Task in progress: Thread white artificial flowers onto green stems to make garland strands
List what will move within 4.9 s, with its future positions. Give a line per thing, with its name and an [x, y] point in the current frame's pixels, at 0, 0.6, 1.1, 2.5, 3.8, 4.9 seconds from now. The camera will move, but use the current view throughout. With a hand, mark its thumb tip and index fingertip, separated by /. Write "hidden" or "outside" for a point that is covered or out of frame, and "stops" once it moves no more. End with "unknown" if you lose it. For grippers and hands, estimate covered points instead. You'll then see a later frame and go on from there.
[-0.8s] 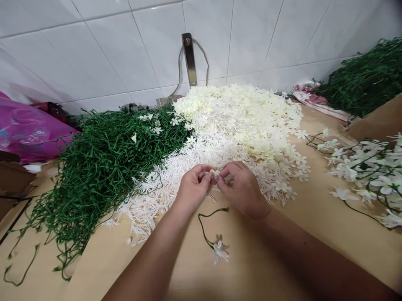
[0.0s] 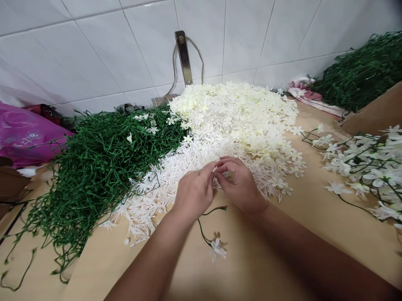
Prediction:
green stem with white flower: [204, 237] [204, 237] [204, 237] [193, 205] [202, 206] [195, 208]
small white flower: [214, 170] [215, 173] [216, 176] [214, 180] [215, 180] [215, 184]
left hand: [210, 178]/[217, 164] [215, 177]/[214, 175] [216, 181]/[214, 184] [214, 180]/[210, 181] [215, 181]/[212, 189] [221, 181]/[213, 191]
right hand: [219, 173]/[217, 176] [218, 175]/[219, 176] [217, 176]/[221, 176] [216, 181]/[221, 183] [214, 183]/[219, 184] [214, 184]/[219, 186]

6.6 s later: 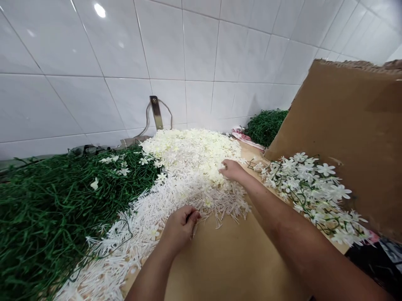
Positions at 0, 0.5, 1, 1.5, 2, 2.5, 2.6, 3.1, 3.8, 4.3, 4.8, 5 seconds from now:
white plastic stamen piece: hidden [204, 180] [209, 186] [196, 188] [211, 171] [209, 166] [208, 166] [206, 170] [204, 168] [203, 169] [200, 175] [193, 184]
small white flower: hidden hidden hidden hidden hidden hidden hidden hidden hidden [158, 174] [176, 186] [185, 187]
left hand: [197, 212]/[198, 222] [197, 213]/[196, 223] [197, 214]/[196, 223] [197, 214]/[197, 223] [198, 213]/[197, 222] [201, 209]/[200, 216] [200, 199]/[198, 199] [199, 181]/[196, 184] [166, 177]/[163, 177] [158, 174]/[158, 175] [174, 183]/[173, 185] [184, 189]/[182, 186]
right hand: [220, 171]/[221, 166] [202, 183]/[202, 177] [208, 187]/[207, 190] [195, 193]/[194, 189] [200, 174]/[200, 175] [207, 167]/[207, 170] [206, 168]/[206, 171] [204, 171]/[206, 169] [203, 173]/[201, 168] [202, 170]/[200, 170] [197, 176]/[198, 178] [194, 182]/[193, 184]

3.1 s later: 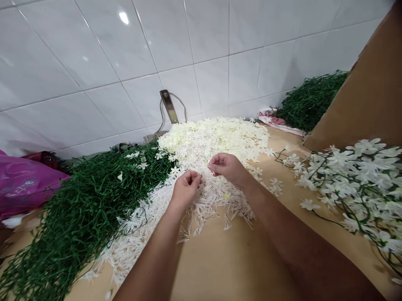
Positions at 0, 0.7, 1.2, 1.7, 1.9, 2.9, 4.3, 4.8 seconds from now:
white plastic stamen piece: [211, 167] [211, 164] [209, 165] [207, 171] [200, 181] [191, 187] [190, 185] [192, 184]
small white flower: hidden hidden [169, 168] [182, 182] [191, 183] [187, 188] [186, 187] [191, 189]
left hand: [204, 178]/[202, 181] [177, 171]/[176, 171] [169, 168]/[170, 170] [180, 179]/[179, 180] [190, 185]/[188, 182] [187, 187]/[186, 194] [189, 186]/[186, 194] [190, 185]/[186, 198]
right hand: [208, 168]/[212, 165] [209, 169]/[209, 163] [208, 166]/[207, 166] [204, 172]/[204, 175] [200, 179]/[199, 181] [188, 190]/[191, 191] [189, 186]/[193, 187] [189, 183]/[193, 187]

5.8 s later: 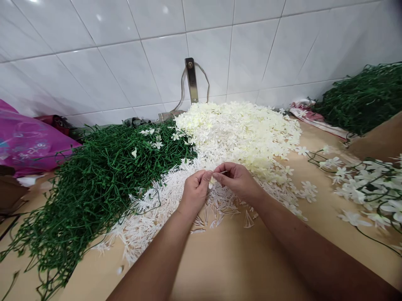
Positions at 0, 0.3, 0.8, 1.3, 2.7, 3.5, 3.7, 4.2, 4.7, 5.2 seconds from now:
white plastic stamen piece: [217, 173] [218, 172] [221, 170] [229, 161] hidden hidden hidden hidden hidden hidden
small white flower: [210, 180] [211, 174] [211, 173] [206, 171] [215, 174] [216, 172] [213, 171] [212, 172] [215, 172] [207, 188]
left hand: [212, 171]/[206, 186] [212, 172]/[206, 186] [213, 172]/[206, 185] [214, 171]/[210, 177] [216, 173]/[213, 181] [214, 177]/[217, 181] [208, 171]/[212, 168] [210, 170]/[211, 172] [210, 170]/[211, 166] [124, 156]/[127, 152]
right hand: [213, 176]/[215, 177] [214, 174]/[215, 172] [216, 172]/[218, 172] [229, 163]/[222, 162] [222, 172]/[220, 175] [218, 171]/[220, 172] [216, 171]/[219, 172] [211, 174]/[216, 170] [214, 171]/[221, 172] [202, 192]/[207, 193]

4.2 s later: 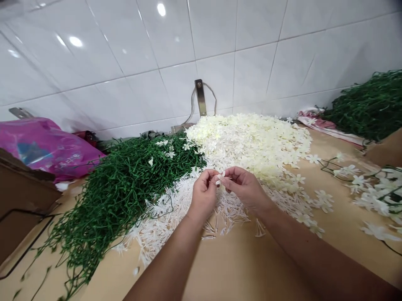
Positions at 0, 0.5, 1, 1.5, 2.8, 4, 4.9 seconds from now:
small white flower: [220, 179] [222, 179] [215, 194] [213, 197] [209, 194] [205, 201] [206, 206]
thin green stem: hidden hidden hidden [112, 137] [200, 197] [185, 250] [193, 249]
left hand: [218, 177]/[219, 179] [218, 177]/[219, 173] [142, 164]/[144, 161] [103, 133]/[105, 130] [199, 200]/[206, 203] [200, 201]/[197, 214] [202, 208]/[198, 221]
right hand: [219, 180]/[224, 177] [222, 177]/[228, 179] [211, 198]/[216, 199] [211, 200]/[215, 203] [207, 197]/[211, 196] [205, 202]/[210, 202] [201, 211]/[210, 211]

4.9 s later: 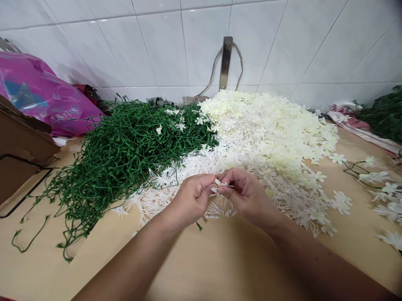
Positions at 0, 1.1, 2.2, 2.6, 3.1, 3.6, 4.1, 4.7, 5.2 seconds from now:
small white flower: [218, 185] [219, 183] [200, 140] [196, 147] [235, 247] [216, 266] stops
thin green stem: [199, 224] [190, 227] [191, 170] [203, 176] [221, 207] [231, 225] stops
small white flower: hidden hidden hidden hidden hidden hidden [226, 158] [226, 168] [227, 168]
left hand: [215, 187]/[209, 199] [218, 182]/[212, 197] [194, 162]/[196, 160] [214, 179]/[211, 174] [214, 194]/[230, 194] [213, 174]/[215, 173] [225, 158]/[225, 160] [224, 168]/[225, 166] [221, 170]/[226, 163]
right hand: [218, 189]/[226, 190] [217, 186]/[223, 185] [229, 193]/[229, 180] [226, 193]/[224, 197] [241, 167]/[237, 165] [243, 165]/[240, 166] [245, 164]/[242, 166] [233, 173]/[230, 173] [236, 171]/[233, 172]

